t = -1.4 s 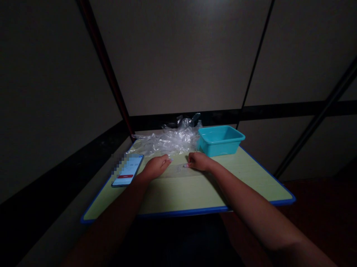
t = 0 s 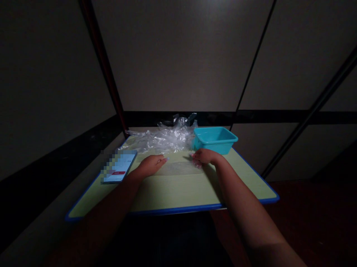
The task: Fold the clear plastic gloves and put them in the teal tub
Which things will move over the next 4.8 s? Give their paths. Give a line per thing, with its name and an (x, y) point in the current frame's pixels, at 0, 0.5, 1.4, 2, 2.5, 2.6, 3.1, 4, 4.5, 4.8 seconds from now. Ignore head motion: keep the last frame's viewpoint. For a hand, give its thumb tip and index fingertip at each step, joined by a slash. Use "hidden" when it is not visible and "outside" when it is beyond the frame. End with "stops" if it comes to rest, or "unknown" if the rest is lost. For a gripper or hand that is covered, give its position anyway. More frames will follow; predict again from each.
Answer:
clear plastic glove: (176, 168) (177, 168) (177, 168) (178, 167) (179, 164) (179, 163) (188, 159) (175, 165) (173, 164) (173, 163)
left hand: (167, 160)/(161, 166) (167, 160)/(162, 166) (168, 160)/(167, 159) (170, 163)/(167, 160) (171, 163)/(170, 161) (173, 162)/(171, 162) (180, 162)/(180, 163) (165, 143)/(174, 154) (166, 146)/(174, 155) (162, 143)/(173, 153)
right hand: (190, 157)/(195, 165) (191, 164)/(196, 165) (196, 163)/(195, 164) (192, 159)/(191, 154) (189, 151)/(190, 146) (188, 150)/(190, 145) (190, 145)/(193, 141) (180, 152)/(182, 149) (176, 159)/(174, 158) (179, 153)/(176, 149)

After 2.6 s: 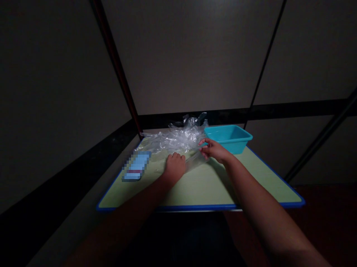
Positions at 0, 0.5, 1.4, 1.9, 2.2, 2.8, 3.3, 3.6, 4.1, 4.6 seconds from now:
clear plastic glove: (190, 162) (199, 158) (186, 164) (184, 164) stops
left hand: (184, 162)/(183, 161) (191, 162)/(192, 162) (176, 144)/(185, 154) (177, 146)/(185, 155) (173, 143)/(184, 153) (179, 148)/(182, 150) (177, 153)/(177, 156) (177, 157)/(174, 153) (178, 155)/(175, 151) (178, 153)/(175, 151)
right hand: (199, 150)/(200, 145) (200, 144)/(204, 140) (190, 152)/(192, 149) (187, 158)/(185, 157) (190, 152)/(187, 149) (190, 158)/(188, 157) (190, 165)/(187, 159) (191, 166)/(189, 161) (189, 166)/(191, 161) (187, 158)/(193, 163)

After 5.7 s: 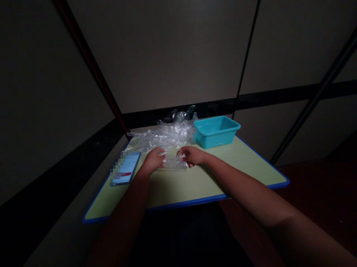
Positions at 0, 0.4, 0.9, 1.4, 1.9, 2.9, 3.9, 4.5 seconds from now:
left hand: (166, 155)/(166, 153) (163, 157)/(166, 153) (164, 160)/(165, 157) (162, 161)/(162, 151) (160, 150)/(159, 147) (176, 167)/(173, 156) (174, 164)/(171, 154) (173, 165)/(171, 155)
right hand: (182, 160)/(178, 157) (181, 160)/(178, 155) (181, 161)/(177, 156) (182, 165)/(177, 157) (184, 165)/(179, 163) (181, 159)/(179, 155) (183, 186)/(173, 169) (180, 168)/(173, 157)

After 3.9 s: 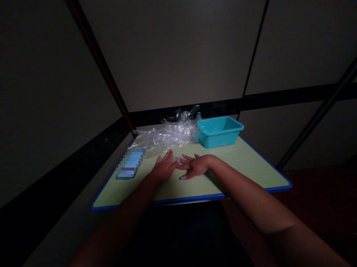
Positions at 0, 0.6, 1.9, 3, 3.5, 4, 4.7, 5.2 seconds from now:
left hand: (176, 161)/(173, 152) (175, 162)/(173, 154) (176, 161)/(171, 153) (171, 157)/(169, 151) (172, 158)/(170, 152) (172, 161)/(169, 153) (183, 168)/(182, 158) (165, 164)/(160, 157)
right hand: (183, 183)/(174, 166) (181, 166)/(175, 155) (180, 166)/(175, 156) (179, 181)/(171, 164) (182, 175)/(183, 160) (178, 163)/(173, 154) (182, 167)/(179, 155) (181, 168)/(177, 154)

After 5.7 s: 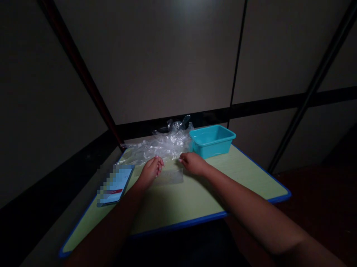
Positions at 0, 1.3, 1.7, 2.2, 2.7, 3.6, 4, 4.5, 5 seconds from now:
right hand: (179, 161)/(179, 162) (185, 154)/(183, 156) (185, 154)/(182, 156) (185, 154)/(183, 157) (182, 158)/(180, 162) (173, 171)/(174, 178) (171, 172)/(175, 178) (172, 176)/(177, 179) (176, 176)/(173, 171)

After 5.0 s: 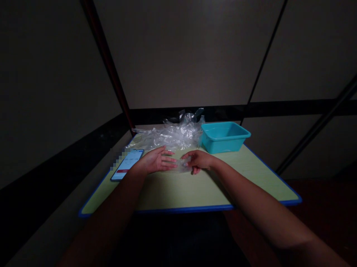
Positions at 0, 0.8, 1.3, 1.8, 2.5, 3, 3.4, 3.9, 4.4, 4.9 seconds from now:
clear plastic glove: (178, 165) (176, 166) (180, 163) (183, 163) (183, 161) (184, 161) (184, 161) (180, 162) (180, 163) (175, 162)
left hand: (166, 147)/(173, 154) (168, 147)/(167, 148) (178, 156)/(179, 158) (181, 162)/(183, 162) (182, 165)/(185, 166) (183, 168)/(185, 169) (184, 170)/(187, 170) (175, 150)/(178, 160) (165, 143)/(176, 157) (163, 146)/(169, 158)
right hand: (185, 166)/(181, 160) (186, 168)/(183, 163) (191, 160)/(188, 155) (192, 156)/(190, 152) (188, 155)/(188, 149) (186, 152)/(186, 152) (187, 161)/(181, 149) (185, 162)/(182, 147) (184, 164)/(179, 151) (180, 167)/(174, 152)

